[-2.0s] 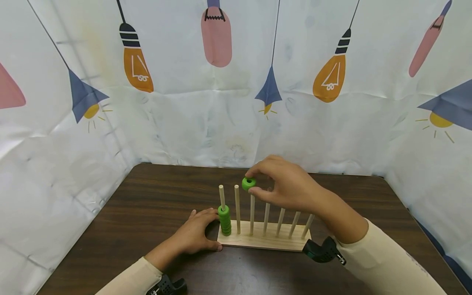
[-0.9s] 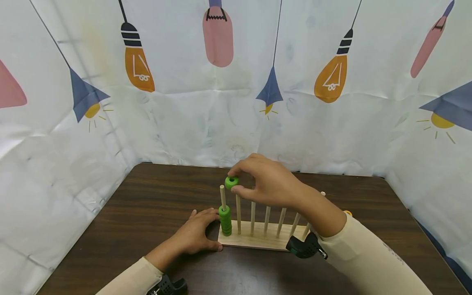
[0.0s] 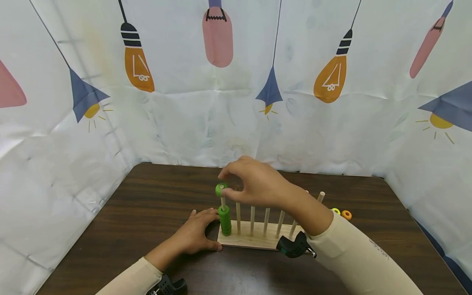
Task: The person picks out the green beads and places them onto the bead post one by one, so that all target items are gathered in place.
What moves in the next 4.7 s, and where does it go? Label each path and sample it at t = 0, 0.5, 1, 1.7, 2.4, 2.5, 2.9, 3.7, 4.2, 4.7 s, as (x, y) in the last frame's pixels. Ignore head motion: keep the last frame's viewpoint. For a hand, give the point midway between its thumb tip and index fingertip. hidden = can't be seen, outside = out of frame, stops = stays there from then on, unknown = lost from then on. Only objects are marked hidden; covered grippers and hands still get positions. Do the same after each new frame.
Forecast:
green bead: (221, 189) (224, 205) stops
green bead: hidden hidden hidden (365, 257) (365, 257) (365, 257) (366, 257) (350, 243) (341, 229) (339, 219)
right hand: (214, 188) (249, 182) (297, 179) (344, 205) (360, 251) (360, 256) (358, 263) (343, 250) (337, 235) (335, 226)

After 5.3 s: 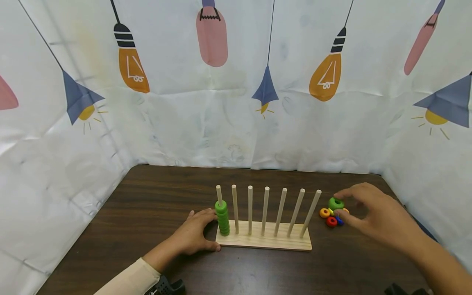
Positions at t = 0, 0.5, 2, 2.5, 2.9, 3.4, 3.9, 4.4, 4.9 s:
green bead: (336, 204) (333, 196) (307, 188) (298, 188) (291, 188) (285, 187) (277, 186) (269, 186) (262, 185)
right hand: (332, 210) (328, 202) (301, 194) (294, 194) (287, 194) (280, 194) (271, 192) (262, 192) (255, 190)

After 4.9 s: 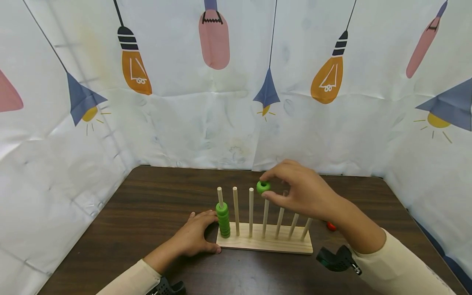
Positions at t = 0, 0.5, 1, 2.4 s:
green bead: (263, 187) (257, 186) (250, 185) hidden
right hand: (256, 192) (250, 191) (243, 190) unknown

